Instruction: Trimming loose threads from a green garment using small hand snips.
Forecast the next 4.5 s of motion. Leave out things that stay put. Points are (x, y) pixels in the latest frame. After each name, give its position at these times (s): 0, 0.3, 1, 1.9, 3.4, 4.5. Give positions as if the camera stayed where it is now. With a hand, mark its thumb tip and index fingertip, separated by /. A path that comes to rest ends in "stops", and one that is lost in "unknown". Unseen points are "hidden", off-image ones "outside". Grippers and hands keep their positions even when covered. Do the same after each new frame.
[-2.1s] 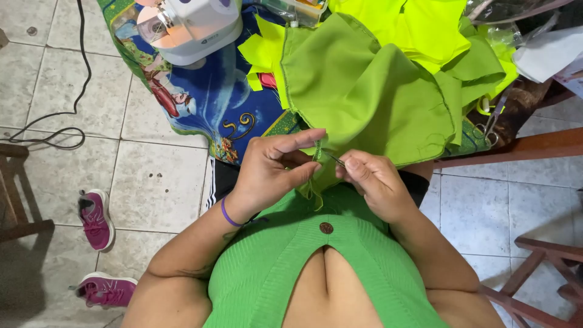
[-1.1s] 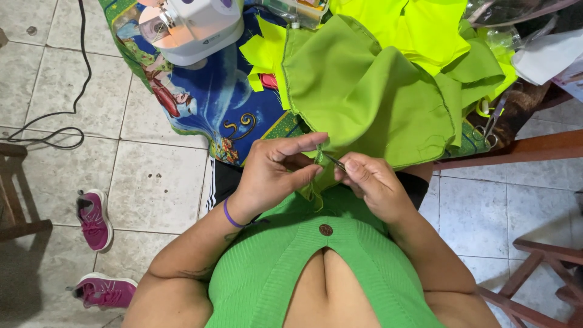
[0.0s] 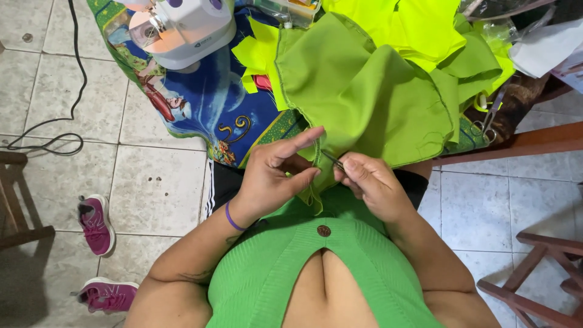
small thread snips: (337, 161) (336, 162) (343, 163) (352, 158) (355, 153) (362, 156)
left hand: (314, 172)/(317, 131) (315, 172)/(317, 131) (316, 173)/(320, 131) (316, 171)/(323, 128) (318, 171)/(327, 116) (319, 174)/(333, 118)
right hand: (346, 158)/(334, 176) (345, 159)/(332, 177) (352, 157)/(337, 178) (360, 154)/(345, 173) (361, 146)/(348, 164) (370, 148)/(356, 170)

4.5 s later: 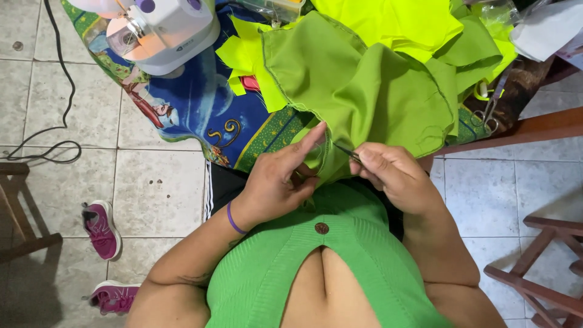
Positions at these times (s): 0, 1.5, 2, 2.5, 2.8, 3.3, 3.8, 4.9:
green fabric garment: (358, 94) (363, 89) (363, 86) (369, 87) (367, 86) stops
small thread snips: (354, 157) (355, 157) (397, 142) (383, 164) (370, 167) (368, 167) (363, 175) (363, 176)
left hand: (311, 177)/(321, 121) (314, 178)/(331, 130) (319, 181)/(339, 133) (337, 163)/(324, 106) (338, 152)/(323, 146) (338, 165)/(338, 138) (342, 166)/(351, 146) (342, 166)/(357, 150)
right hand: (362, 149)/(350, 172) (362, 151)/(350, 172) (407, 132)/(377, 157) (346, 175)/(366, 168) (334, 184)/(349, 173) (365, 167)/(358, 186) (362, 180)/(354, 185) (361, 179)/(355, 188)

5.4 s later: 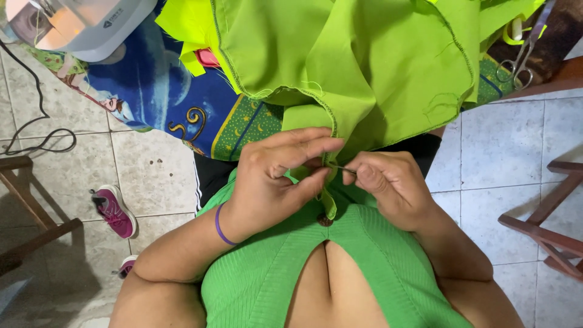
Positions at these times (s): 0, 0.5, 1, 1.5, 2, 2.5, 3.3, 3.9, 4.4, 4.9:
small thread snips: (353, 171) (351, 171) (353, 173) (352, 169) (352, 169) (352, 172) (356, 173) (387, 155) (378, 147) (376, 130)
left hand: (328, 167)/(338, 142) (327, 166)/(339, 145) (329, 167)/(334, 135) (324, 167)/(337, 136) (320, 161)/(342, 142) (324, 168)/(345, 140) (346, 180)/(330, 113) (333, 191)/(332, 145) (353, 216)/(301, 180) (332, 178)/(320, 181)
right hand: (361, 168)/(347, 186) (359, 170)/(346, 173) (365, 170)/(352, 184) (360, 165)/(353, 185) (360, 164)/(356, 186) (361, 168)/(352, 189) (340, 178)/(348, 168) (353, 154)/(362, 159) (347, 143)/(346, 154) (345, 127)/(349, 134)

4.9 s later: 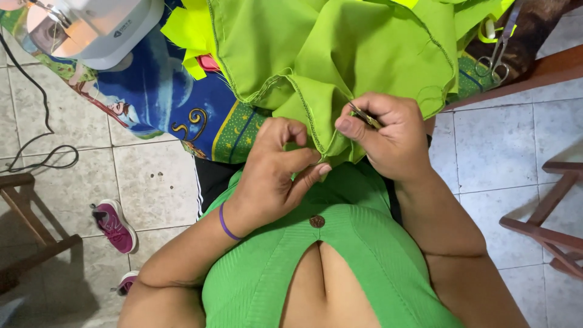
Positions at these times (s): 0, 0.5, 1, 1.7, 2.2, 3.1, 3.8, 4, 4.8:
green fabric garment: (335, 57) (339, 53) (336, 49) (332, 45) (333, 48) (333, 55) stops
small thread snips: (365, 117) (331, 103) (366, 108) (349, 159) (350, 164) (351, 169) (355, 167) stops
left hand: (327, 163)/(316, 168) (334, 166)/(321, 168) (330, 153)/(319, 154) (327, 148)/(326, 152) (331, 150)/(332, 153) (333, 158)/(332, 160) (338, 158)/(336, 159) stops
right hand: (337, 116)/(340, 122) (311, 109)/(317, 123) (384, 108)/(349, 120) (364, 156)/(349, 170) (363, 162)/(349, 176) (364, 168)/(354, 182) (368, 166)/(360, 183) (366, 165)/(360, 181) (366, 159)/(361, 179)

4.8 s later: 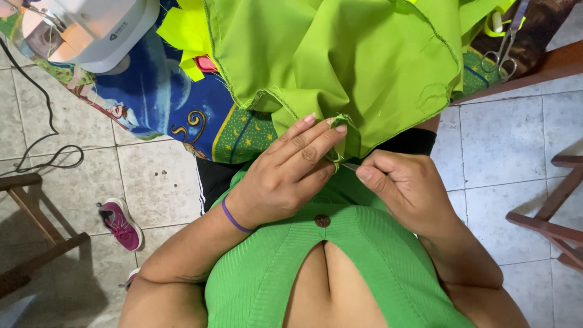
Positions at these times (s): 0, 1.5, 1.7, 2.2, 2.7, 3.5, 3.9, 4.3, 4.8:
small thread snips: (355, 168) (354, 167) (355, 168) (384, 138) (394, 105) (380, 100) (375, 93) (343, 155) (343, 154)
left hand: (340, 160)/(337, 162) (332, 164)/(336, 155) (331, 164)/(337, 154) (336, 177)/(329, 170) (321, 174)/(321, 176) (319, 150)/(305, 149) (306, 146)/(319, 136) (307, 147)/(320, 131) (318, 153)/(331, 140)
right hand: (367, 164)/(363, 183) (354, 168)/(363, 182) (355, 170)/(367, 181) (352, 171)/(354, 109) (355, 110)/(365, 115) (342, 103)/(353, 113) (353, 97)/(348, 80) (342, 159)/(344, 158) (340, 159)/(354, 158)

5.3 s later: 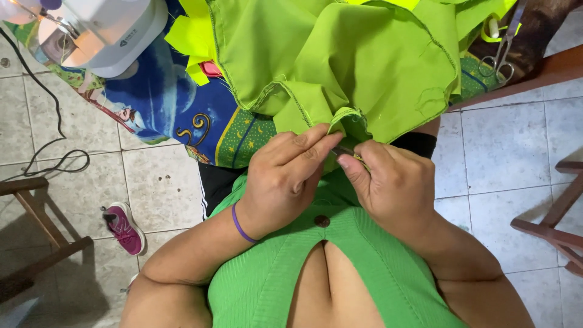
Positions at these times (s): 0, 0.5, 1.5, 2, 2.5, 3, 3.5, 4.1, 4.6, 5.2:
small thread snips: (352, 154) (354, 153) (351, 151) (355, 152) (354, 150) (350, 150) (354, 151) (355, 100) (329, 104) (329, 100)
left hand: (322, 151)/(338, 137) (319, 147)/(332, 124) (319, 147)/(333, 117) (321, 149)/(334, 122) (323, 147)/(338, 125) (325, 149)/(341, 125) (320, 151)/(328, 117) (304, 168)/(300, 132) (310, 163)/(295, 149) (310, 145)/(313, 132)
right hand: (345, 157)/(361, 160) (350, 157)/(365, 159) (353, 157)/(363, 161) (350, 154)/(364, 158) (349, 152)/(365, 156) (346, 150)/(374, 168) (345, 160)/(359, 154) (328, 98)/(335, 101) (307, 104)/(317, 114) (308, 99)/(314, 110)

